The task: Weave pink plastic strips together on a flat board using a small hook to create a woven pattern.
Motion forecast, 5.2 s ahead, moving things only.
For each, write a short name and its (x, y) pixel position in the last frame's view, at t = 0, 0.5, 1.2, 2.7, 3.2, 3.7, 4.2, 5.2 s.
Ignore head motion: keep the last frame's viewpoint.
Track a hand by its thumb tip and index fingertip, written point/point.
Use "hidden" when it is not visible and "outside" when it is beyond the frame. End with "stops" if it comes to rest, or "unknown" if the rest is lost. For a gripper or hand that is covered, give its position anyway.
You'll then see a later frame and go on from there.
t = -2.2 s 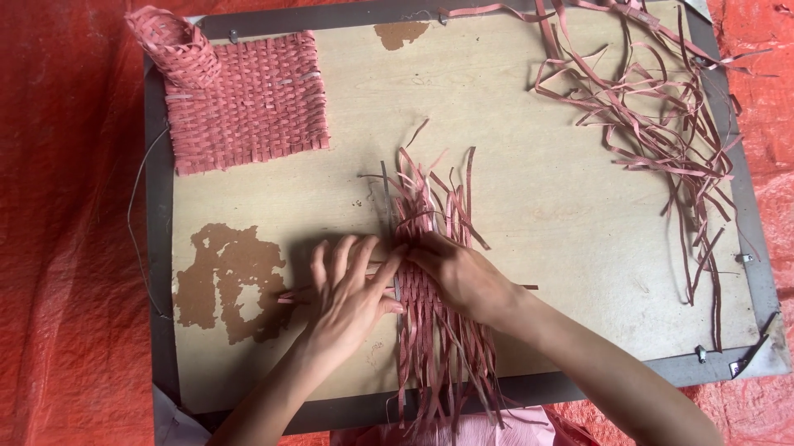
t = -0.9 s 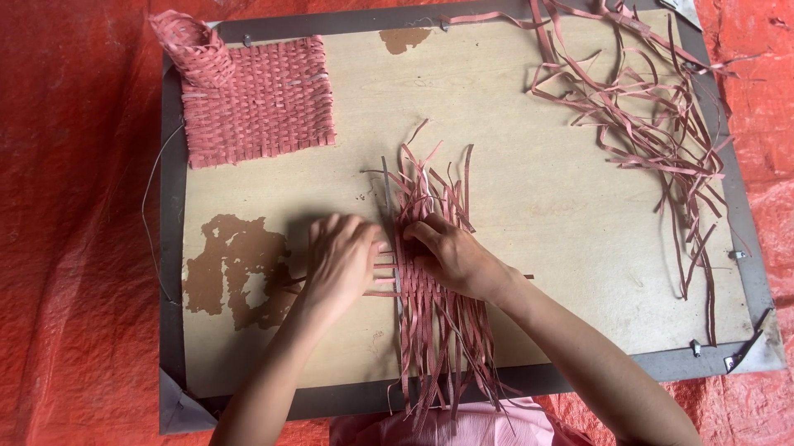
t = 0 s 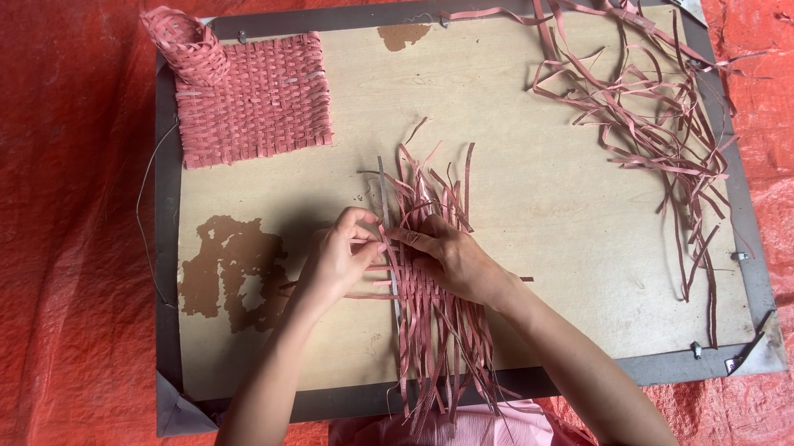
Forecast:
left hand: (378, 246)/(375, 220) (387, 237)/(384, 221) (384, 245)/(383, 236) (379, 266)/(373, 261) (363, 282)/(362, 273) (371, 274)/(368, 264) (367, 281)/(366, 267) (378, 257)/(388, 250)
right hand: (418, 259)/(393, 228) (404, 248)/(392, 232) (399, 233)/(386, 230) (398, 248)/(392, 239) (400, 248)/(397, 241) (392, 256)/(389, 252) (405, 247)/(400, 246) (405, 270)/(391, 257)

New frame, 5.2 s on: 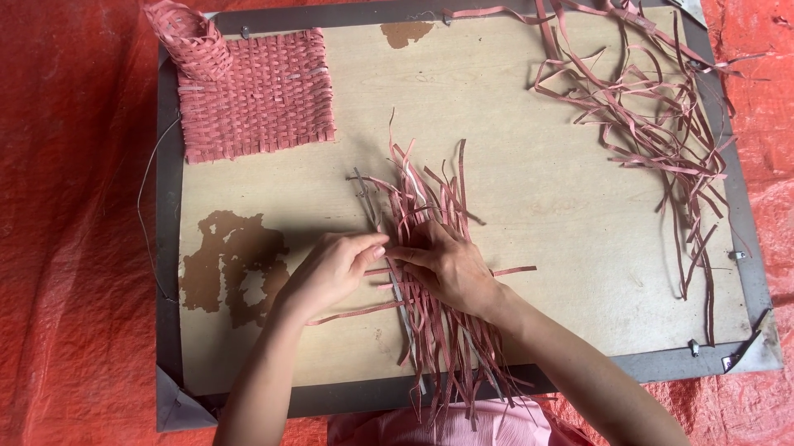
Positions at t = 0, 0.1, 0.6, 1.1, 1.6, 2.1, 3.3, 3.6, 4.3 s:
left hand: (379, 253)/(389, 246) (379, 258)/(393, 250) (364, 239)/(375, 219) (370, 244)/(384, 220) (373, 252)/(386, 224) (369, 247)/(384, 232) (367, 256)/(370, 256) (392, 295)/(379, 248) (395, 290)/(385, 267)
right hand: (405, 266)/(392, 254) (407, 265)/(394, 253) (400, 265)/(388, 252) (397, 265)/(385, 246) (393, 260)/(381, 250) (386, 265)/(376, 255) (408, 255)/(403, 235) (429, 272)/(422, 260) (431, 296)/(425, 253)

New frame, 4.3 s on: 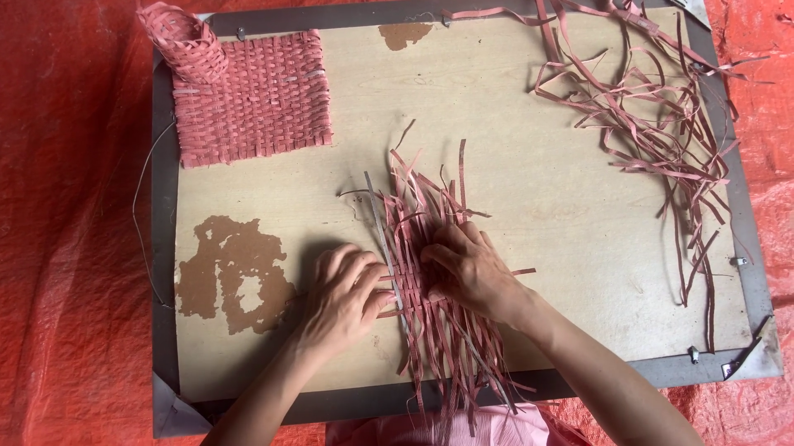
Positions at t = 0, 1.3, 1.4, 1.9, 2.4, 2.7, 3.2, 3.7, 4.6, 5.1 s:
partly woven bundle of pink plastic strips: (431, 286) (436, 286) (437, 287) (439, 290) (439, 291) (439, 289) stops
left hand: (394, 294)/(383, 271) (416, 324)/(396, 270) (416, 325)/(397, 271) (417, 324)/(407, 269) (419, 324)/(410, 269) (404, 319)/(401, 275) (413, 319)/(404, 280) (413, 320)/(405, 283) (406, 315)/(405, 268) (390, 318)/(409, 261)
right hand: (429, 299)/(424, 256) (458, 305)/(449, 263) (457, 305)/(449, 266) (460, 309)/(444, 268) (456, 303)/(435, 273) (456, 301)/(438, 260) (456, 309)/(449, 266) (496, 308)/(491, 281) (481, 301)/(457, 262) (479, 298)/(452, 262)

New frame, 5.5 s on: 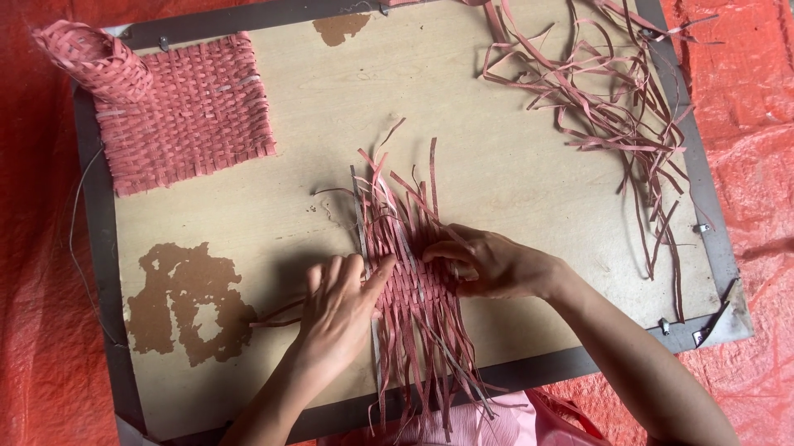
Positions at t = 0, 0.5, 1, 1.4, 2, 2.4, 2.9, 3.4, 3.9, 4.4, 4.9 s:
partly woven bundle of pink plastic strips: (416, 284) (415, 277) (410, 277) (411, 277) (414, 274) (412, 272) (412, 271) (413, 271) (421, 271) stops
left hand: (346, 309)/(393, 248) (385, 317)/(390, 247) (363, 325)/(371, 265) (367, 308)/(386, 250) (376, 310)/(386, 252) (371, 306)/(369, 255) (372, 304)/(373, 257) (381, 298)/(381, 264) (372, 299)/(386, 260) stops
right hand: (451, 286)/(420, 259) (435, 300)/(423, 248) (435, 298)/(425, 247) (433, 299)/(424, 249) (434, 298)/(429, 243) (432, 295)/(416, 243) (435, 292)/(397, 238) (431, 288)/(400, 237) (460, 280)/(437, 246) (463, 266)/(449, 235) (465, 265)/(456, 240)

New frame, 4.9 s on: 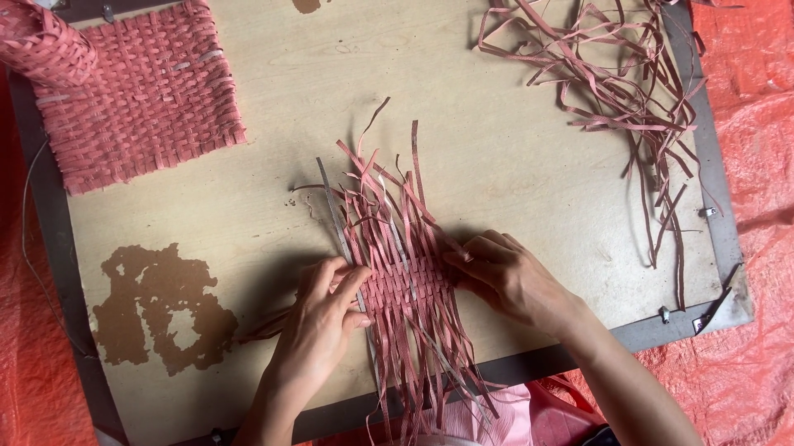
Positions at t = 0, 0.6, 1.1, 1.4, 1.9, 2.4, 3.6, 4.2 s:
partly woven bundle of pink plastic strips: (406, 280) (404, 281) (403, 281) (395, 279) (386, 279) stops
left hand: (360, 312)/(371, 270) (358, 311)/(369, 269) (360, 315)/(368, 272) (294, 286)/(321, 258) (324, 305)/(329, 270) (330, 306)/(330, 264) (394, 296)/(364, 255) (395, 294)/(374, 269)
right hand: (452, 280)/(442, 253) (451, 278)/(441, 253) (453, 277)/(444, 263) (447, 278)/(439, 262) (455, 263)/(427, 249) (447, 253)/(421, 240) (432, 281)/(393, 255) (414, 286)/(388, 250)

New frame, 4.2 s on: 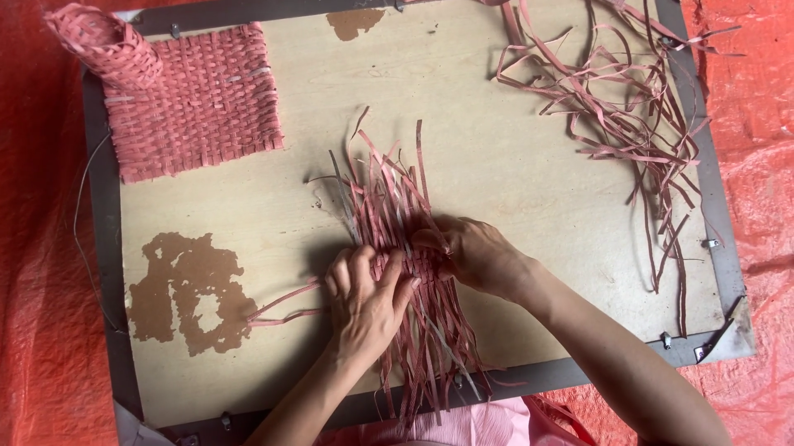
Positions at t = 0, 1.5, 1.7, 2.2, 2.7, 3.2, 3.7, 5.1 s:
left hand: (413, 281)/(395, 258) (438, 291)/(433, 243) (439, 290)/(433, 247) (435, 284)/(435, 249) (438, 291)/(437, 249) (445, 286)/(435, 247) (438, 283)/(432, 252) (367, 293)/(384, 269)
right hand: (432, 274)/(410, 240) (453, 272)/(453, 252) (449, 261)/(448, 252) (446, 278)/(447, 275) (454, 288)/(453, 277) (450, 293)/(446, 281) (444, 306)/(438, 275) (447, 304)/(434, 275)

